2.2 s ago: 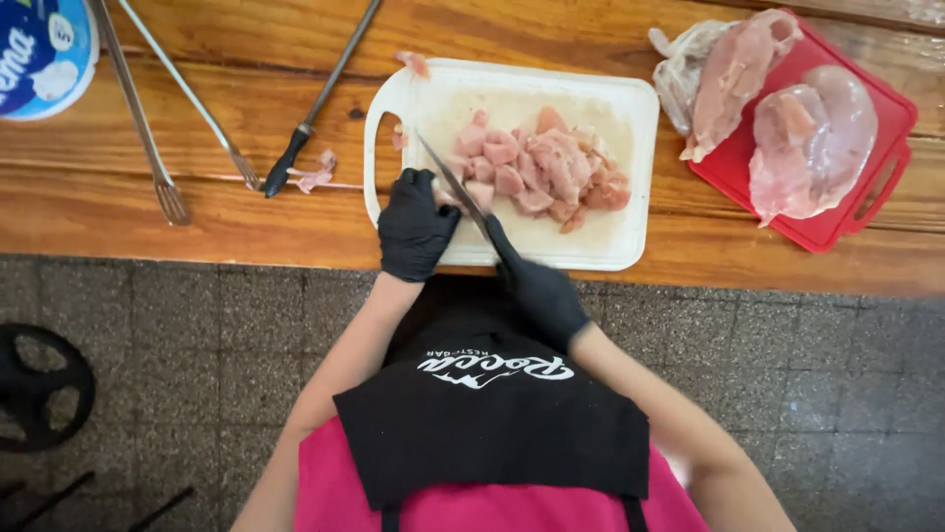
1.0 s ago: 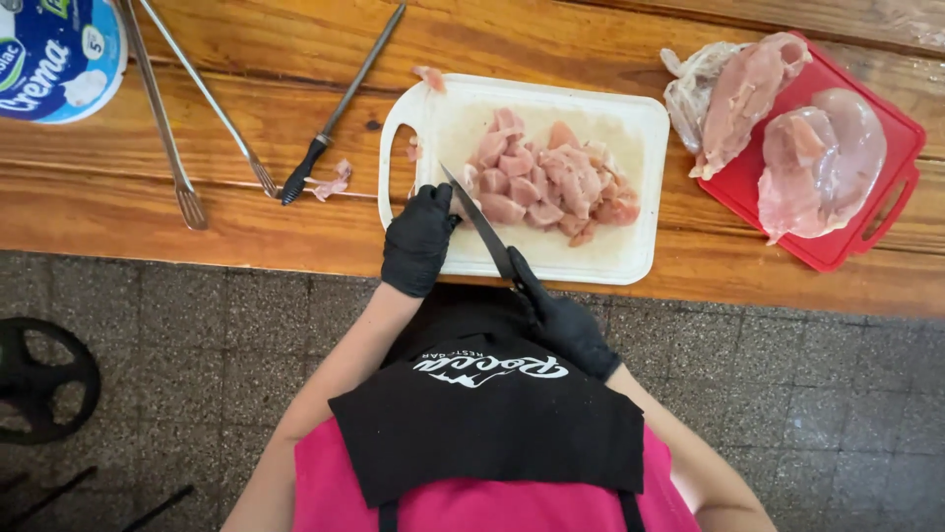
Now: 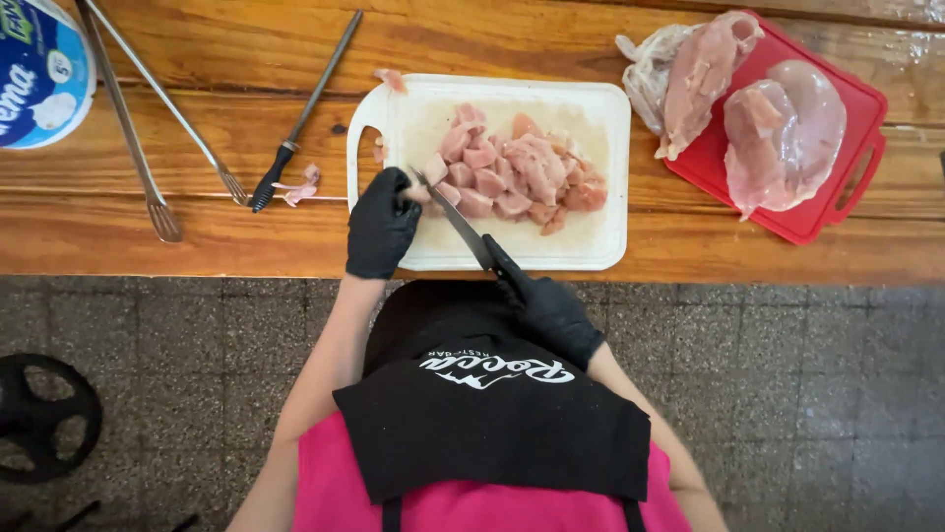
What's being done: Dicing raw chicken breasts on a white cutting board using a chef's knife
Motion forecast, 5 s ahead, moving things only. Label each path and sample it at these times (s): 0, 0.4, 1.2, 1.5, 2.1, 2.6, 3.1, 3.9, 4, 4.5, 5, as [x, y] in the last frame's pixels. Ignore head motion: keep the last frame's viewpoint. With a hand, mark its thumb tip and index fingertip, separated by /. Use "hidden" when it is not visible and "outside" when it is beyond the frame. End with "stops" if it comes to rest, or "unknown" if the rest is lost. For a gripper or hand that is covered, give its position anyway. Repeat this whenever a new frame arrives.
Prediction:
chef's knife: [467, 233] [593, 178] [651, 158] [612, 185] [477, 220] [511, 181] [469, 232] [482, 195] [462, 226] [433, 209] [476, 220]
short raw chicken strip: [418, 192] [453, 175] hidden hidden hidden hidden hidden hidden hidden hidden hidden
thin raw chicken strip: hidden hidden [475, 120] [488, 131] [440, 183] [417, 216] [439, 201] [424, 197] [420, 201] stops
left hand: [417, 202]/[408, 185] [464, 185]/[465, 154] [494, 166]/[506, 136] [490, 164]/[483, 141] [448, 185]/[441, 179] [399, 229]/[392, 212] [442, 216]/[437, 199] [430, 223]/[411, 186] [422, 217]/[409, 197] [417, 210]/[409, 196] [416, 205]/[397, 177]
right hand: [493, 291]/[503, 268] [598, 250]/[598, 216] [668, 233]/[676, 193] [639, 246]/[639, 211] [497, 259]/[491, 233] [524, 253]/[526, 220] [494, 308]/[497, 270] [497, 275]/[505, 233] [498, 304]/[496, 252] [459, 277]/[457, 236] [509, 289]/[517, 272]

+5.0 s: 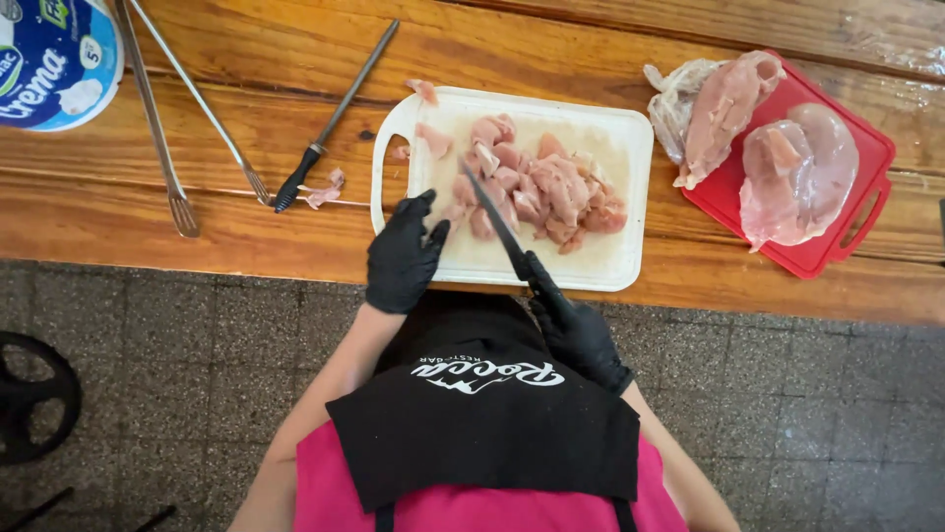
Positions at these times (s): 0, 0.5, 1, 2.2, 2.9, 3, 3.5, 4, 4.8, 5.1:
chef's knife: [503, 236] [444, 220] [608, 237] [660, 192] [736, 199] [783, 210] [842, 250] [770, 199] [606, 176] [571, 178]
long raw chicken breast: [727, 114] [727, 114] [727, 114] [727, 114] [727, 114] [732, 114] [726, 107] [671, 78] [504, 157] [501, 141]
pile of diced chicken: [542, 185] [542, 185] [542, 185] [585, 195] [575, 196] stops
left hand: [447, 218]/[432, 189] [446, 229]/[433, 234] [448, 173]/[457, 145] [601, 157]/[602, 127] [690, 122]/[695, 99] [739, 117]/[739, 76] [763, 91]/[729, 61] [678, 66]/[681, 50] [449, 153]/[434, 125] [484, 210]/[473, 175]
right hand: [531, 308]/[539, 291] [484, 278]/[471, 239] [624, 315]/[631, 273] [654, 256]/[658, 246] [693, 275]/[709, 258] [730, 275]/[747, 259] [778, 298]/[788, 292] [728, 270]/[742, 260] [594, 249]/[602, 234] [556, 256]/[573, 227]

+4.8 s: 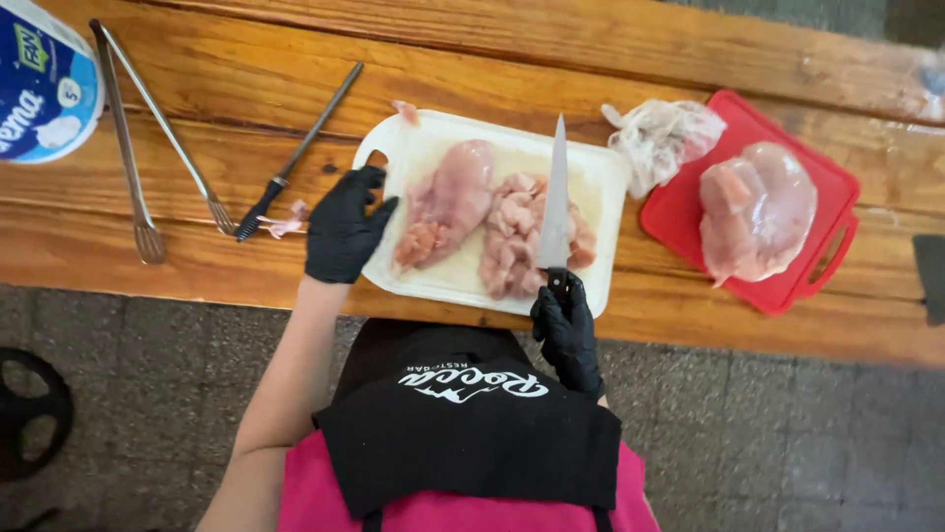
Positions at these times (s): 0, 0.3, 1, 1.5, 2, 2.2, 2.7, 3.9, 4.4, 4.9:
chef's knife: [555, 219] [514, 222] [454, 240] [443, 232] [428, 228] [434, 250] [563, 223] [530, 265] [459, 260] [480, 281]
long raw chicken breast: [450, 201] [448, 189] [440, 183] [447, 186] [444, 187] [420, 146] stops
small reddish chicken piece: hidden hidden hidden [434, 234] [433, 243] [372, 213] [428, 193] [437, 231] [453, 229] [418, 233]
left hand: [397, 197]/[381, 172] [436, 250]/[426, 216] [433, 249]/[422, 231] [428, 246]/[424, 230] [427, 253]/[425, 231] [384, 222]/[368, 200] [429, 198]/[424, 160] [433, 255]/[441, 205] [444, 247]/[442, 233] [423, 233]/[419, 207]
right hand: [545, 289]/[554, 274] [498, 297]/[518, 269] [458, 313]/[467, 280] [463, 288]/[463, 250] [450, 295]/[452, 269] [465, 315]/[460, 273] [555, 306]/[570, 272] [526, 348]/[548, 313] [459, 336]/[475, 298] [497, 353]/[507, 334]

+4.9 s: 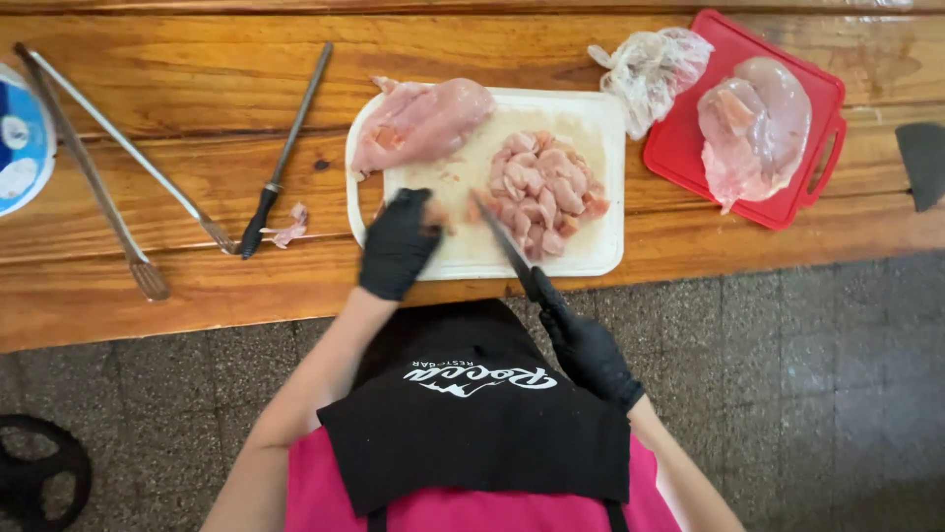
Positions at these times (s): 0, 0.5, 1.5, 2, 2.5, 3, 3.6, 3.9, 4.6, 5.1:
chef's knife: [509, 251] [478, 241] [601, 218] [574, 212] [562, 214] [561, 219] [530, 211] [546, 199] [444, 189] [431, 174]
long raw chicken breast: [422, 123] [422, 123] [422, 123] [423, 137] [416, 128] [451, 179] [434, 207] [438, 135] [439, 165] [437, 158]
small reddish chicken piece: [436, 214] [461, 211] hidden hidden hidden hidden hidden hidden hidden hidden
left hand: [440, 213]/[431, 187] [458, 235]/[454, 221] [469, 167]/[474, 132] [463, 151]/[464, 133] [482, 141]/[474, 101] [452, 124]/[449, 122] [446, 160]/[435, 153] [450, 126]/[436, 122] [427, 181]/[406, 150] [427, 180]/[409, 156]
right hand: [542, 319]/[544, 299] [504, 326]/[502, 274] [617, 293]/[612, 259] [593, 289]/[591, 249] [572, 292]/[574, 252] [555, 281]/[558, 242] [546, 286]/[548, 247] [541, 286]/[546, 247] [452, 260]/[460, 229] [456, 245]/[454, 190]

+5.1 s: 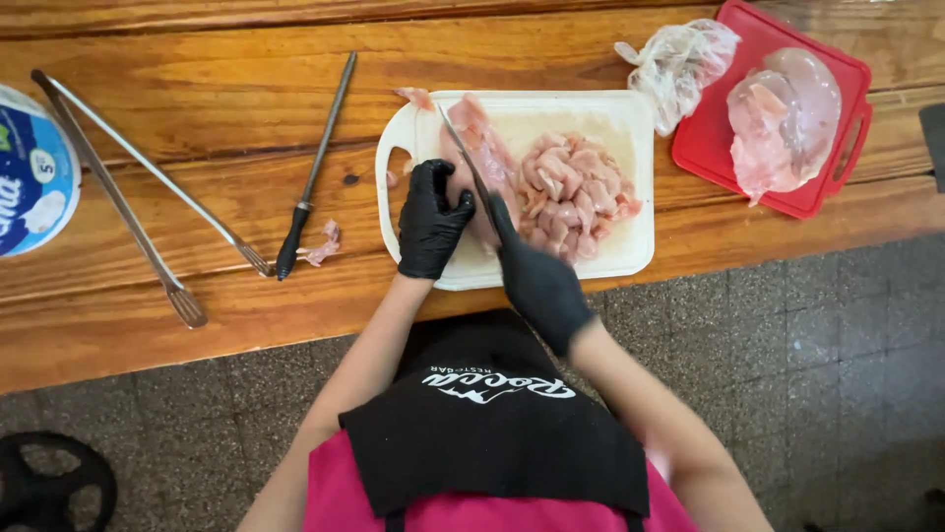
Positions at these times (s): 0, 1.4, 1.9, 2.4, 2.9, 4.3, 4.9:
chef's knife: [478, 185] [557, 284] [490, 211] [482, 201] [504, 244] [749, 223] [847, 223]
long raw chicken breast: [478, 166] [484, 176] [482, 169] [484, 166] [487, 158] [498, 167] [601, 78]
flat raw chicken slice: hidden hidden hidden hidden [446, 184] [461, 233] [461, 233]
left hand: [470, 189]/[450, 164] [477, 191]/[446, 173] [460, 190]/[444, 188] [457, 183]/[445, 182] [440, 177]/[424, 166] [518, 155]/[482, 139] [596, 19]/[569, 4]
right hand: [505, 256]/[502, 200] [582, 353]/[585, 312] [505, 282]/[505, 261] [482, 228]/[476, 200] [523, 316]/[529, 309] [719, 294]/[746, 264] [811, 291]/[851, 256]

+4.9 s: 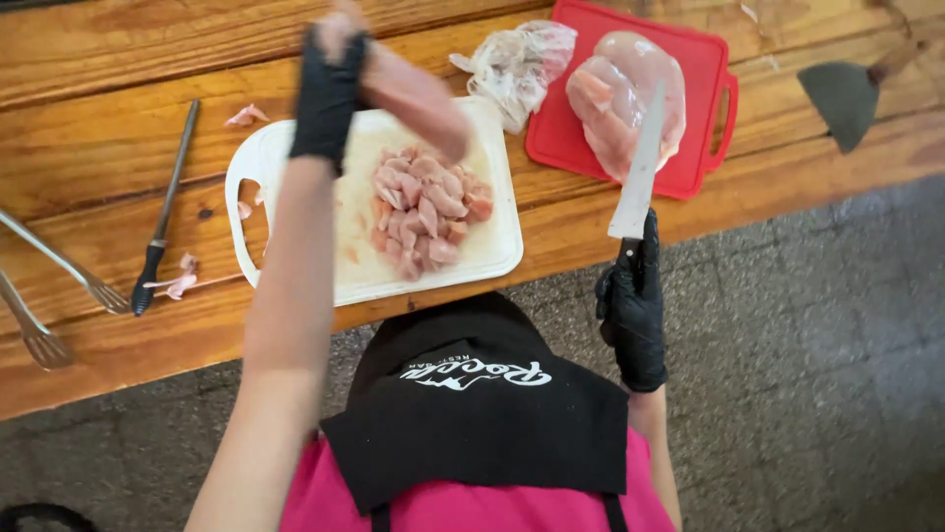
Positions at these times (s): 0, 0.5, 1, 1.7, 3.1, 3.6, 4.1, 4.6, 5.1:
chef's knife: [636, 185] [520, 178] [382, 213] [314, 235] [288, 207] [370, 249] [412, 235] [359, 250] [387, 285]
long raw chicken breast: [402, 89] [440, 122] stops
flat raw chicken slice: [298, 253] [298, 253] [306, 255] [313, 228] [300, 226] [255, 218] [253, 192] [253, 192] hidden
narrow raw chicken strip: hidden hidden hidden hidden hidden [334, 218] [341, 223] [333, 221] [278, 162]
left hand: [360, 35]/[341, 27] [306, 166]/[280, 150] [325, 234]/[317, 220] [317, 216]/[303, 193] [290, 204]/[292, 206] [253, 197]/[247, 182] [334, 237]/[328, 215] [337, 230]/[329, 214] [288, 170]/[276, 157]
right hand: [619, 260]/[655, 218] [536, 253]/[548, 205] [404, 277]/[412, 245] [315, 315]/[329, 281] [346, 288]/[328, 238] [397, 310]/[403, 273] [432, 307]/[434, 272] [368, 337]/[386, 290] [405, 370]/[422, 333]

